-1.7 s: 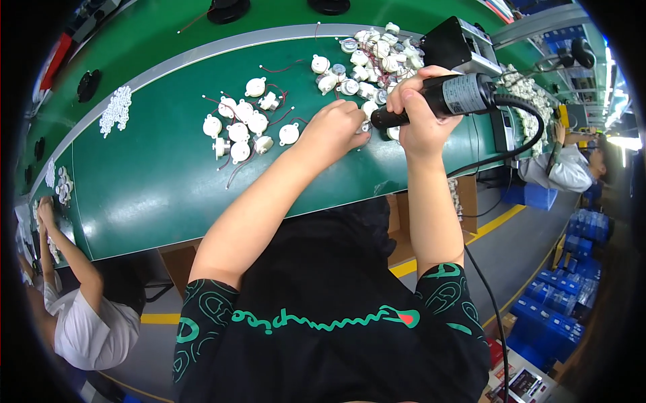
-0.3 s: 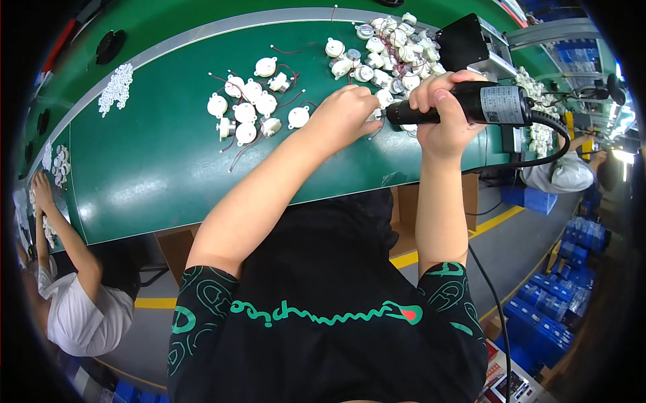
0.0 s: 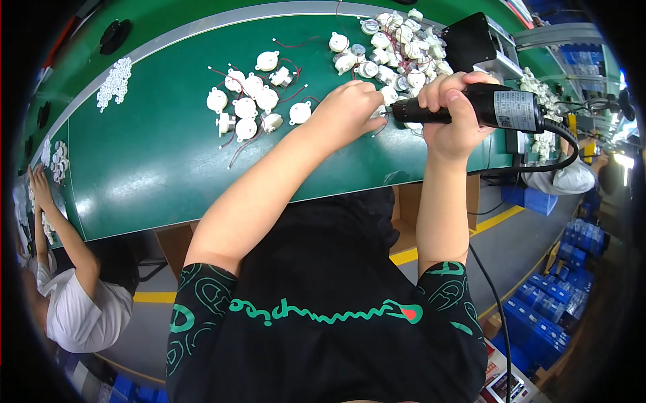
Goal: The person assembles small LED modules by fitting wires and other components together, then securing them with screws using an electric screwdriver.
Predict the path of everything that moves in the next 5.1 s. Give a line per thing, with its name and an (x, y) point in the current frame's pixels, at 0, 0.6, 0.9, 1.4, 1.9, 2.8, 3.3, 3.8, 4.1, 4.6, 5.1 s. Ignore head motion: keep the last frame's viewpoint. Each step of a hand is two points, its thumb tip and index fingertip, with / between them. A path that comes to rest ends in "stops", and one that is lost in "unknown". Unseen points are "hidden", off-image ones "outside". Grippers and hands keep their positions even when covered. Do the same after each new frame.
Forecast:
black electric screwdriver: (468, 107) (466, 109) (463, 113) (496, 140) (534, 140) (489, 118) (475, 109) (470, 98) (544, 125) (538, 102) (490, 109)
white wired LED module: (381, 111) (381, 112) (381, 108) (348, 97) (308, 86) stops
white wired LED module: hidden hidden hidden hidden hidden (387, 113) (389, 115) (387, 114) (340, 111) (300, 123) (300, 123)
left hand: (379, 122)/(378, 106) (379, 122)/(379, 107) (379, 120)/(378, 105) (350, 119)/(350, 109) (362, 107)/(368, 82) (378, 122)/(385, 106) (382, 126)/(386, 109) (380, 123)/(385, 105) (332, 123)/(339, 111) (366, 141)/(377, 115) (398, 124)/(405, 110)
right hand: (450, 90)/(471, 75) (440, 92)/(464, 82) (425, 94)/(453, 84) (481, 125)/(500, 115) (533, 122)/(542, 122) (462, 101)/(480, 98) (450, 94)/(466, 87) (453, 87)/(467, 73) (544, 106)/(553, 107) (531, 86)/(536, 90) (469, 95)/(480, 93)

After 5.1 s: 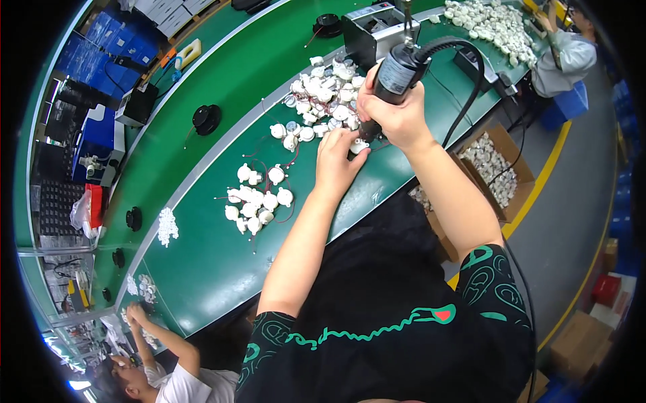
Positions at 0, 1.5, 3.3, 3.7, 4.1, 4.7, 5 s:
black electric screwdriver: (389, 89) (445, 29) (379, 98) (375, 95) (361, 98) (452, 45) (455, 24)
white wired LED module: (359, 147) (359, 164) (328, 211) stops
white wired LED module: hidden hidden (349, 149) (354, 148) (354, 146) (335, 175) (331, 188)
left hand: (365, 152)/(359, 139) (362, 168)/(357, 158) (354, 155)/(353, 142) (363, 154)/(357, 142) (364, 152)/(357, 139) (342, 183)/(337, 166) (334, 198)/(331, 183)
right hand: (363, 97)/(368, 87) (422, 23)/(427, 17) (359, 97)/(366, 82) (357, 92)/(363, 76) (341, 104)/(343, 87) (437, 33)/(443, 23) (438, 9)/(446, 5)

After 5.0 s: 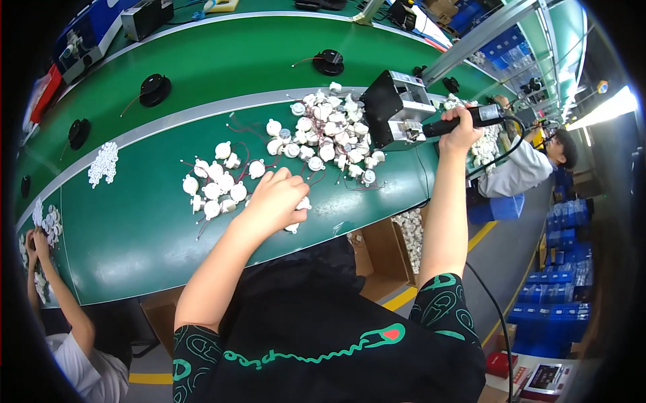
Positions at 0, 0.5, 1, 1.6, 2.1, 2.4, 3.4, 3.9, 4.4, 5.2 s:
black electric screwdriver: (462, 121) (451, 132) (419, 155) (342, 110) (314, 101) (299, 96) (457, 118) (458, 119) (383, 123) (307, 104)
white wired LED module: (303, 204) hidden hidden (267, 200) stops
white wired LED module: (274, 128) (274, 128) (274, 128) (274, 128) hidden hidden (274, 129) (274, 146) (280, 153) (282, 153)
left hand: (297, 214)/(300, 199) (307, 232)/(303, 206) (283, 200)/(286, 173) (271, 154)/(264, 139) (274, 152)/(274, 139) (276, 153)/(273, 143) (274, 150)/(271, 126) (275, 153)/(277, 142) (284, 162)/(283, 137) (290, 163)/(279, 132)
right hand: (458, 105)/(465, 105) (444, 120)/(453, 119) (409, 146)/(420, 136) (327, 100)/(337, 89) unknown

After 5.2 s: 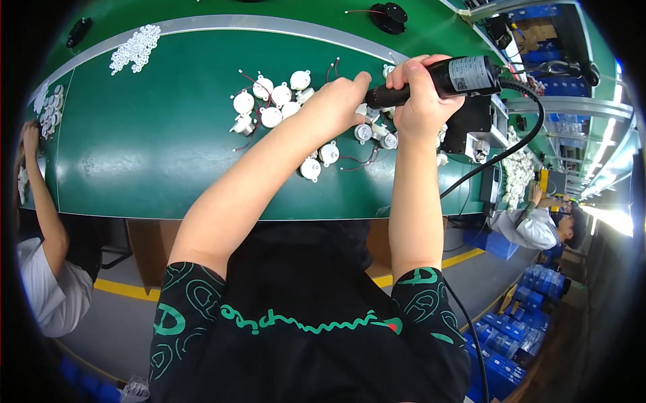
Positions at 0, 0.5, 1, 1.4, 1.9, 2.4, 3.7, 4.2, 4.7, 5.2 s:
black electric screwdriver: (432, 84) (426, 77) (524, 176) (520, 165) (481, 159) (441, 133) (525, 177) (513, 172) (519, 174) (490, 167)
white wired LED module: (361, 109) (360, 109) (359, 100) (358, 92) stops
white wired LED module: (363, 132) (363, 132) (367, 137) (370, 143) (361, 142) (357, 142) (362, 157) stops
white wired LED module: hidden hidden (368, 113) (368, 113) (368, 113) (368, 113) (358, 122) (364, 123) (358, 128) (358, 127)
left hand: (360, 122)/(363, 85) (360, 118)/(364, 87) (350, 139)/(365, 124) (352, 142)/(365, 132) (348, 147)/(351, 134) (347, 150)/(349, 138) (350, 130)/(361, 117) (358, 133)/(365, 121) (353, 140)/(359, 126) (354, 137)/(362, 120)
right hand: (413, 62)/(424, 60) (394, 61)/(404, 60) (530, 159)/(534, 163) (522, 148)/(527, 154) (471, 143)/(485, 130) (418, 111)/(435, 109) (531, 160)/(535, 164) (518, 156)/(523, 160) (522, 157)/(526, 163) (485, 148)/(495, 148)

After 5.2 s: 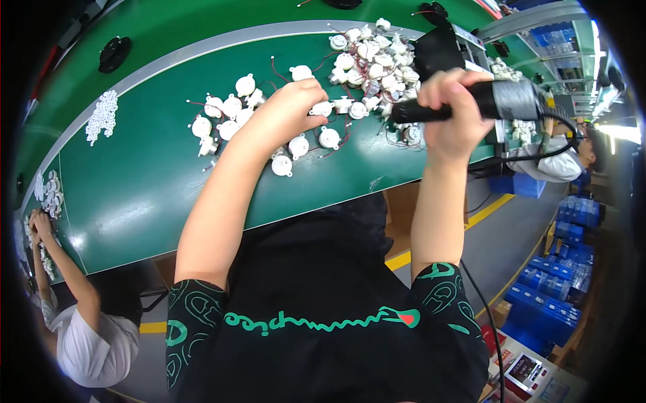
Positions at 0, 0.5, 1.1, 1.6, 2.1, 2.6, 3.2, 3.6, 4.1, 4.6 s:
black electric screwdriver: (467, 104) (393, 75) (406, 80) (520, 105) (525, 104) (498, 124) (418, 95) (409, 92) (415, 91) (416, 92)
white wired LED module: (357, 110) (357, 110) (357, 110) (357, 110) (357, 110) (343, 124) (345, 127) stops
left hand: (322, 120)/(323, 101) (323, 120)/(324, 102) (318, 120)/(319, 101) (335, 121)/(343, 107) (339, 134)/(339, 124) (343, 135)/(344, 113) (346, 137)/(342, 119) stops
right hand: (453, 84)/(466, 80) (359, 61)/(373, 57) (383, 70)/(398, 54) (517, 85)/(524, 88) (519, 84)/(527, 88) (490, 105)/(501, 106) (389, 83)/(405, 75) (375, 84)/(392, 73) (454, 106)/(395, 68) (468, 115)/(396, 76)

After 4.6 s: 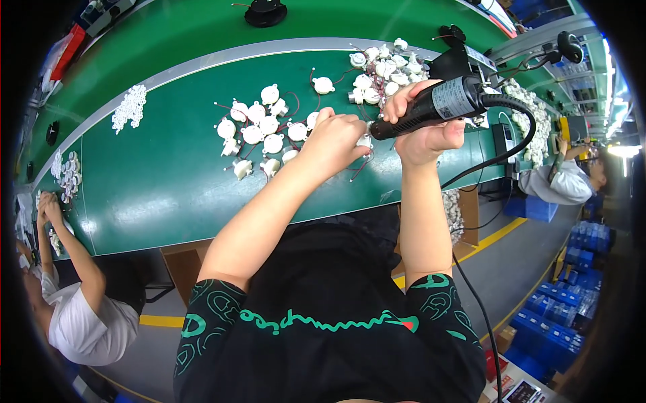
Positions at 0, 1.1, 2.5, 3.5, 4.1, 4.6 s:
right hand: (473, 129)/(409, 93) (468, 129)/(406, 69) (458, 122)/(402, 80) (442, 108)/(410, 67) (443, 104)/(415, 61) (475, 125)/(418, 76)

